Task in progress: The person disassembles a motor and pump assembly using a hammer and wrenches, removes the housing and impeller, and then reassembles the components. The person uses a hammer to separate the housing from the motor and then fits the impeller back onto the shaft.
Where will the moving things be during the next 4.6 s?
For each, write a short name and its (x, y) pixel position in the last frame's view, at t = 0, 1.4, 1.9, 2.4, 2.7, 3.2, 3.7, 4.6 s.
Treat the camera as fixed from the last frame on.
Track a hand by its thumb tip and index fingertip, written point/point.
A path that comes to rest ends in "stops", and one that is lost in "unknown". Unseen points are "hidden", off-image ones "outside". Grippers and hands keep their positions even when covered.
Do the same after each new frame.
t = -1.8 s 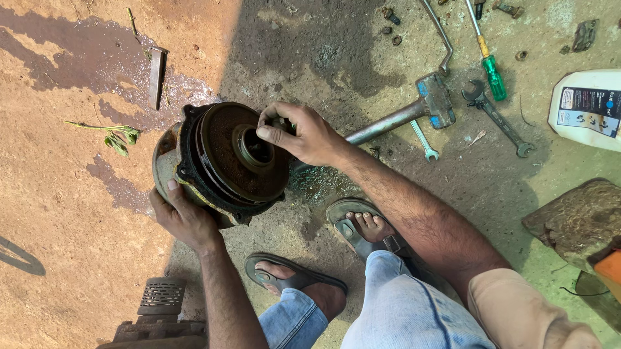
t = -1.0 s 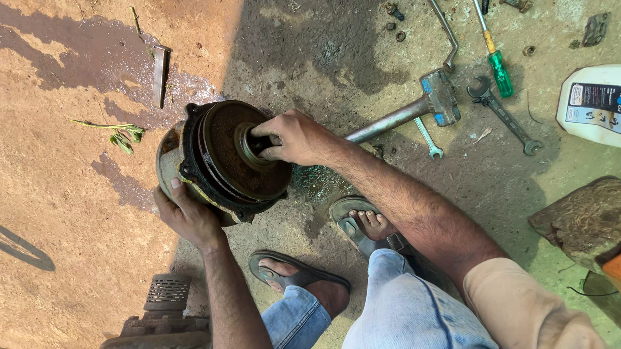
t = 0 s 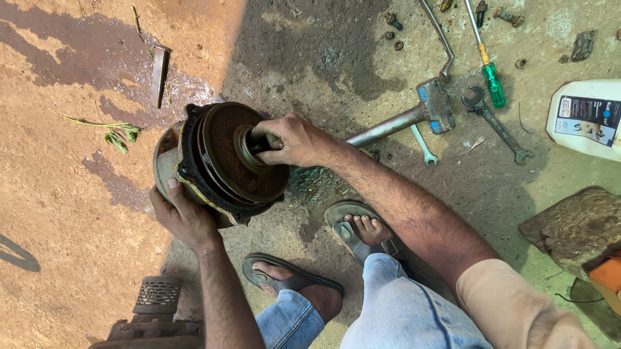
metal impeller nut: hidden hidden (258, 141) (356, 92) (359, 87) stops
right hand: (261, 161)/(255, 137) (260, 157)/(261, 138) (262, 152)/(264, 135) (355, 99)/(363, 82) (361, 97)/(370, 74) (371, 93)/(376, 71) (299, 138)/(301, 96) (263, 179)/(239, 138)

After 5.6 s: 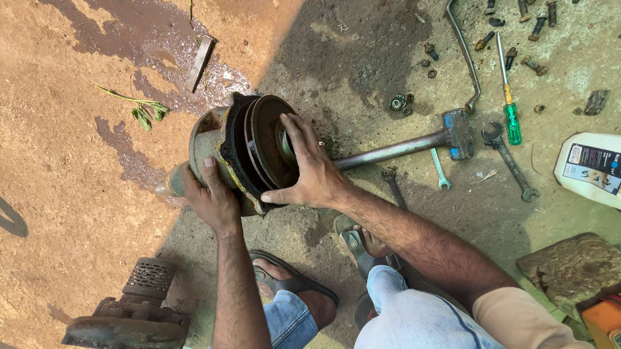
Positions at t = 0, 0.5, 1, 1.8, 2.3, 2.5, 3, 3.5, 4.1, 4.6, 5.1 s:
motor rotor with rusty pump housing: (215, 155) (216, 163) (216, 160) (225, 162) (226, 160) (227, 157) (227, 159) (215, 157) (219, 142) (211, 148) (202, 150)
round rusty impeller: (275, 142) (269, 145) (253, 149) (300, 148) (340, 157) (350, 153) (347, 154) (349, 160) (345, 175) (325, 154) (331, 147)
left hand: (207, 163)/(205, 161) (211, 164)/(211, 167) (215, 160)/(211, 157) (219, 156)/(218, 152) (221, 155)/(217, 153) (222, 155)/(217, 153) (223, 156)/(216, 152) (222, 150)/(184, 149) (293, 105)/(257, 68) (283, 128)/(261, 97) (243, 134)/(231, 92)
right hand: (268, 199)/(289, 117) (273, 197)/(288, 122) (274, 191)/(293, 117) (434, 127)/(412, 96) (488, 133)/(434, 107) (494, 133)/(440, 107) (491, 127)/(431, 103) (494, 133)/(432, 110) (483, 140)/(426, 121) (422, 121)/(389, 111) (410, 108)/(382, 108)

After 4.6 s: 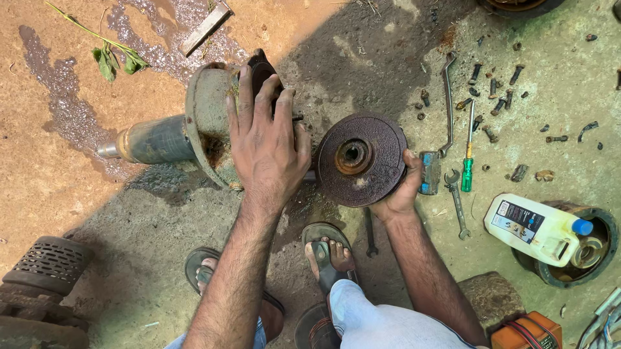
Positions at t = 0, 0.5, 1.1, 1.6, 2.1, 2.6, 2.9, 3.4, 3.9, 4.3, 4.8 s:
motor rotor with rusty pump housing: (209, 126) (203, 124) (198, 127) (197, 130) (195, 128) (198, 128) (206, 129) (209, 124) (215, 150) (220, 156) (220, 157)
round rusty impeller: (361, 159) (353, 155) (351, 154) (353, 153) (348, 151) (366, 72) (368, 67) stops
small metal shaft key: hidden hidden hidden hidden hidden (358, 151) (342, 137) (304, 104) (302, 146) (293, 161) (292, 167)
left hand: (293, 126)/(284, 89) (251, 121)/(262, 74) (250, 124)/(253, 76) (251, 127)/(257, 82) (251, 127)/(257, 83) (250, 130)/(253, 83) (250, 127)/(244, 84) (249, 117)/(205, 88) (236, 150)/(195, 141) (243, 140)/(201, 132) (241, 146)/(204, 138)
right hand: (410, 154)/(373, 140) (397, 141)/(364, 136) (383, 177)/(394, 165) (379, 167)/(393, 144) (379, 142)/(380, 156) (386, 110)/(385, 123) (362, 152)/(369, 144) (311, 110)/(309, 100) (309, 155)/(307, 145) (303, 166)/(301, 159) (303, 167)/(297, 161)

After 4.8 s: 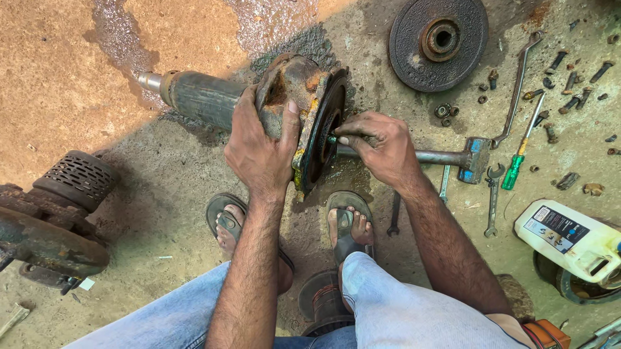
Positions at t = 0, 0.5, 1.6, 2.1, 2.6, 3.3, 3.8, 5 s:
round rusty impeller: (439, 41) (439, 41) (439, 41) (441, 46) (442, 52) (436, 51) (418, 85) (438, 64)
right hand: (344, 141)/(340, 133) (340, 141)/(335, 135) (366, 117)/(364, 104) (437, 79)/(441, 23) (444, 77)/(439, 39) (449, 26)/outside (455, 81)/(438, 51) (462, 65)/(435, 59)

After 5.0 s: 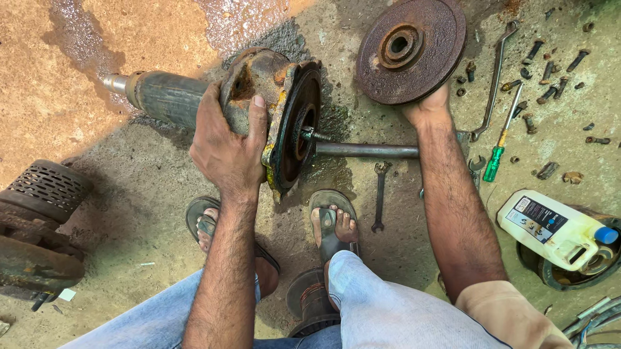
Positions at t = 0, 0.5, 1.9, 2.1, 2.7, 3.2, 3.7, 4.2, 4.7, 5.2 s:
motor rotor with rusty pump housing: (235, 109) (239, 107) (227, 121) (229, 120) (227, 122) (225, 124) (226, 125) (234, 124) (228, 125) (225, 120)
round rusty impeller: (409, 50) (414, 57) (353, 142) (339, 144) (323, 144) (330, 143) (330, 143) (328, 142) (301, 147) (334, 142)
left hand: (259, 98)/(220, 83) (262, 97)/(221, 83) (261, 112)/(222, 99) (262, 112)/(222, 98) (257, 113)/(219, 101) (256, 114)/(220, 103) (257, 113)/(222, 103) (262, 111)/(229, 100) (238, 118)/(206, 108) (188, 116)/(192, 113)
right hand: (432, 52)/(407, 46) (423, 38)/(405, 30) (370, 146)/(377, 128) (363, 139)/(360, 127) (349, 127)/(348, 119) (356, 129)/(353, 124) (351, 126)/(361, 108) (351, 126)/(370, 111) (334, 130)/(330, 121) (305, 175)/(330, 121)

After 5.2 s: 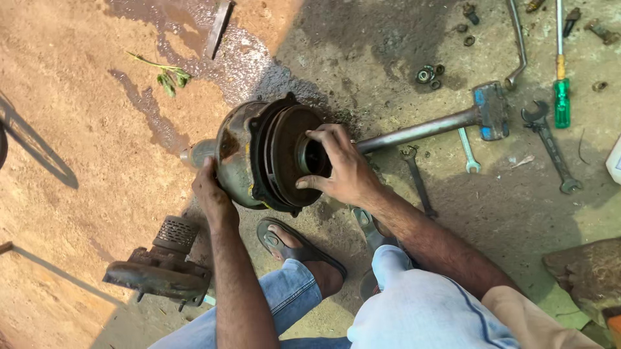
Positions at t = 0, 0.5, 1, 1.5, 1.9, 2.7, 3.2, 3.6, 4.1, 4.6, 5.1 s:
motor rotor with rusty pump housing: (238, 155) (266, 160) (265, 170) (239, 184) (234, 190) (237, 189) (241, 186) (241, 180) (265, 159) (267, 180) (268, 184)
round rusty impeller: (298, 155) (285, 171) (313, 195) (270, 213) (266, 221) (267, 218) (275, 207) (287, 176) (330, 163) (278, 199) (285, 206)
left hand: (205, 163)/(213, 158) (200, 154)/(199, 175) (205, 146)/(205, 172) (199, 152)/(202, 174) (197, 168)/(201, 197) (196, 174)/(213, 167) (207, 172)/(224, 177) (213, 168)/(227, 170) (220, 162)/(209, 180) (217, 163)/(205, 188) (218, 159)/(206, 184)
right hand: (297, 187)/(311, 131) (292, 188)/(302, 150) (189, 194)/(199, 174) (216, 179)/(233, 171) (234, 190)/(239, 184) (222, 191)/(228, 185) (220, 206)/(227, 196) (207, 211)/(219, 197) (190, 226)/(194, 209) (294, 243)/(286, 151) (298, 259)/(272, 185)

